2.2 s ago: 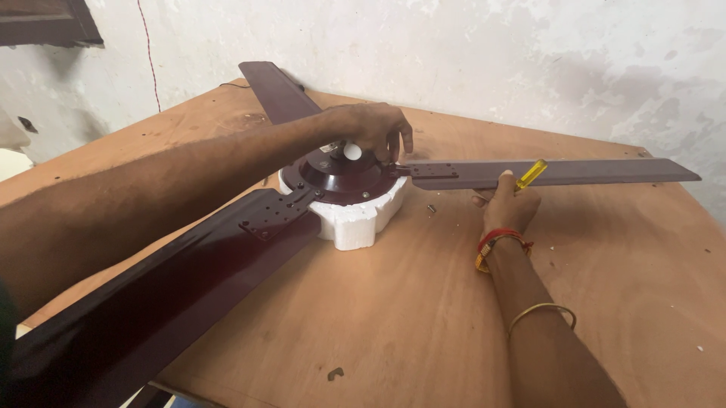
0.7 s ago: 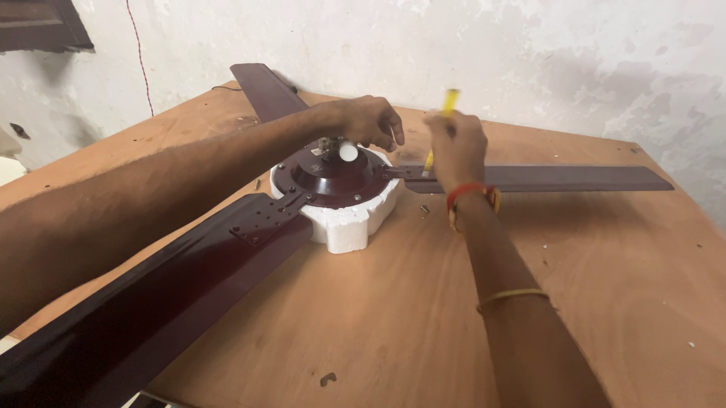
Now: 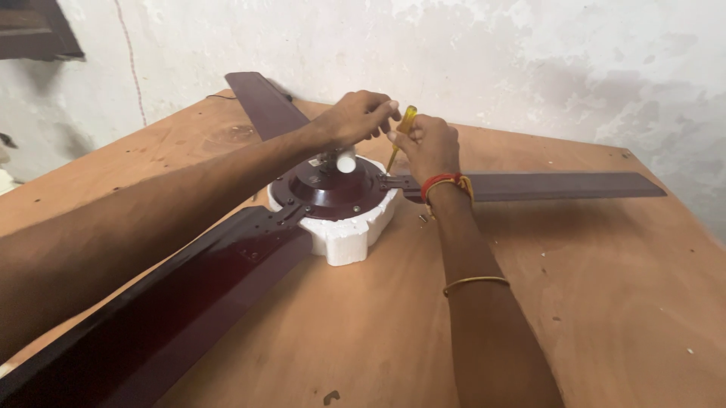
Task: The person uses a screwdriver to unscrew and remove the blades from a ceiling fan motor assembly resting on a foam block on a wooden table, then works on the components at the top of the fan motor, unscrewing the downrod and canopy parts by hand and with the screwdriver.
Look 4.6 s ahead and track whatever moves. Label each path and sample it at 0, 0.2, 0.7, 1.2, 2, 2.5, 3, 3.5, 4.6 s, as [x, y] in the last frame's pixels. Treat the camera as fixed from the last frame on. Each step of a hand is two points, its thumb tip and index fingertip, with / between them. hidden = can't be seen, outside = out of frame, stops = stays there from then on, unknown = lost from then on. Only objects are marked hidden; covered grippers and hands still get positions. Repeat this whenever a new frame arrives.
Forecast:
yellow-handled screwdriver: [400, 136] [398, 133] [391, 137] stops
left hand: [394, 101]/[392, 119] [392, 103]/[390, 122] [401, 103]/[392, 119] [393, 108]/[390, 123] [392, 114]/[404, 98] [394, 118]/[399, 112] [394, 118]/[403, 113] stops
right hand: [390, 133]/[400, 130] [388, 131]/[397, 127] [373, 132]/[396, 141] [378, 135]/[377, 136] [379, 140]/[385, 148] [372, 142]/[386, 153] [372, 142]/[390, 156] [379, 145]/[389, 150] [373, 144]/[391, 153]

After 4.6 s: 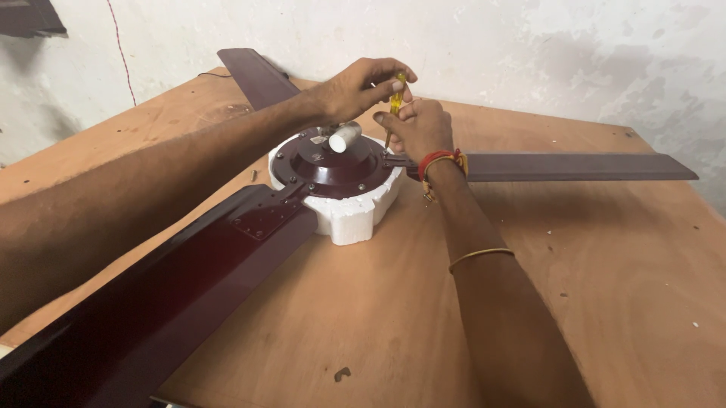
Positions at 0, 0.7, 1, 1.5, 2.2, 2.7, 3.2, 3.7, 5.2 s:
maroon fan blade: [548, 167] [548, 167] [548, 167] [548, 167] [544, 162] [538, 146] [517, 128] [548, 157] [551, 162]
right hand: [377, 117]/[396, 127] [372, 116]/[389, 124] [374, 112]/[384, 124] [379, 115]/[384, 123] [378, 161]/[390, 145] [436, 194]/[452, 167] [407, 178]/[421, 149] [422, 157]/[449, 121] [379, 115]/[391, 113]

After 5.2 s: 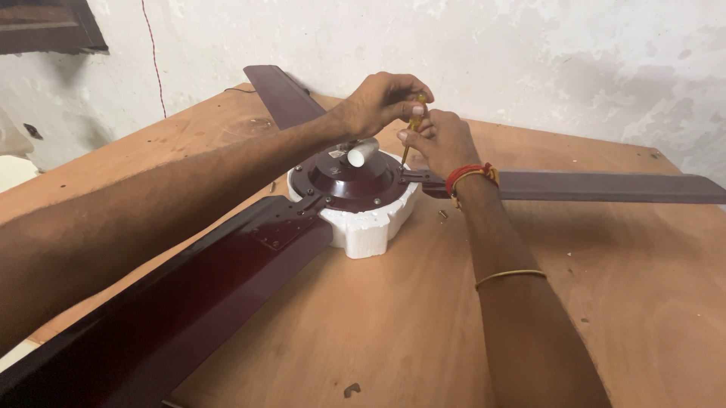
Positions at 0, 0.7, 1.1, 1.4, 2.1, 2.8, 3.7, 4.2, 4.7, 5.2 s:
left hand: [423, 111]/[427, 101] [424, 109]/[423, 106] [420, 106]/[415, 97] [421, 104]/[416, 97] [416, 103]/[422, 102] [426, 110]/[415, 112] [429, 110]/[423, 125] [426, 107]/[417, 123] [427, 110]/[428, 106] [425, 105]/[423, 119]

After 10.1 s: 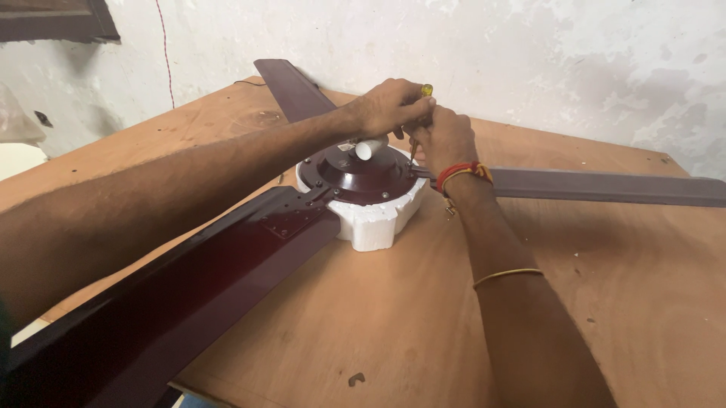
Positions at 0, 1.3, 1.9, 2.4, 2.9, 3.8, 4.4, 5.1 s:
right hand: [407, 124]/[414, 130] [441, 219]/[455, 223] [426, 219]/[436, 217] [421, 160]/[420, 160] [414, 167]/[415, 166] [409, 156]/[414, 147] [410, 155]/[417, 152] [403, 169]/[416, 158]

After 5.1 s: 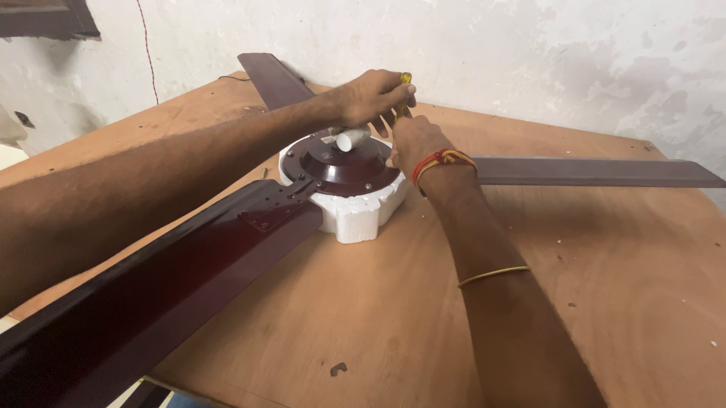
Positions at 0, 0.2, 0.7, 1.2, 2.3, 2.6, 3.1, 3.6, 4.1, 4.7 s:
left hand: [411, 85]/[406, 105] [412, 85]/[406, 104] [411, 83]/[406, 102] [412, 83]/[406, 103] [413, 81]/[407, 102] [412, 84]/[406, 104] [411, 83]/[405, 104] [410, 84]/[405, 104] [410, 84]/[405, 102] [406, 70]/[405, 86]
right hand: [391, 161]/[403, 149] [398, 162]/[391, 164] [398, 168]/[401, 164] [391, 159]/[406, 135] [389, 159]/[409, 143] [398, 157]/[401, 156] [389, 161]/[410, 140] [395, 155]/[400, 159] [395, 155]/[407, 143] [410, 147]/[435, 129]

